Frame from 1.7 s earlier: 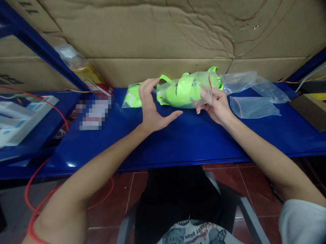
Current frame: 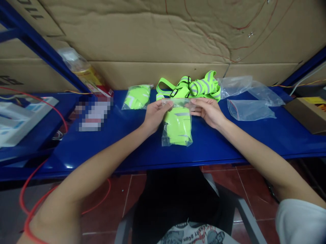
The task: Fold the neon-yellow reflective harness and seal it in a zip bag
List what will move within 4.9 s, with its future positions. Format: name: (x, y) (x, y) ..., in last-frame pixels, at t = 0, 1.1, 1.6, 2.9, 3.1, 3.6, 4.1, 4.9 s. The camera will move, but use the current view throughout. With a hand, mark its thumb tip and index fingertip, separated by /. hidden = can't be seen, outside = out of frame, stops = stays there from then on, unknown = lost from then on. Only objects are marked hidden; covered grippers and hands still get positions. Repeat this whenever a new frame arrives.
zip bag with folded neon harness: (178, 124) (179, 121) (180, 122) (184, 134) (184, 136) (184, 138) (182, 139) (185, 144)
left hand: (174, 102)/(173, 104) (169, 95)/(166, 102) (170, 97)/(167, 101) (181, 109)/(175, 112) (182, 113)/(180, 113) (185, 116)/(183, 116) (183, 116)/(180, 118) (184, 120)/(173, 126)
right hand: (190, 99)/(189, 101) (191, 99)/(193, 99) (191, 99)/(191, 100) (184, 110)/(187, 111) (183, 114)/(188, 114) (182, 120)/(184, 116) (184, 120)/(185, 118) (181, 119)/(182, 120)

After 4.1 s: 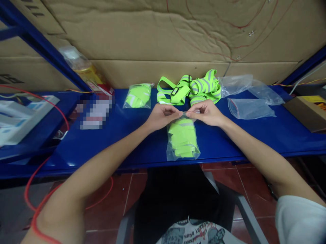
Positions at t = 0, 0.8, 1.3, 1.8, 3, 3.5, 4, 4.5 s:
zip bag with folded neon harness: (183, 137) (186, 143) (186, 140) (177, 121) (175, 90) (143, 88) (151, 89) (148, 88)
left hand: (183, 114)/(181, 116) (185, 119)/(174, 124) (184, 116)/(174, 124) (170, 94)/(165, 104) (177, 101)/(171, 88) (141, 82)/(136, 83) (160, 96)/(148, 77) (150, 95)/(153, 93)

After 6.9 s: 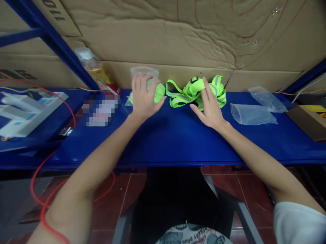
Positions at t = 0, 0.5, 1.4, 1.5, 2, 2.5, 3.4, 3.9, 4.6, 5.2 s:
neon-yellow reflective harness with black buckle: (189, 93) (189, 103) (188, 119) (187, 121) (195, 120) (183, 120) (183, 130) (178, 123) (183, 133) (179, 127)
left hand: (170, 99)/(161, 83) (178, 111)/(179, 93) (183, 101)/(180, 108) (184, 102)/(179, 112) (189, 129)/(186, 103) (174, 96)/(170, 104) (187, 114)/(184, 99) (148, 76)/(150, 83) (168, 99)/(172, 102) (142, 70)/(142, 75)
right hand: (191, 106)/(194, 87) (185, 119)/(195, 87) (185, 121)/(189, 96) (185, 121)/(188, 99) (195, 98)/(198, 101) (186, 117)/(197, 113) (195, 102)/(196, 110) unknown

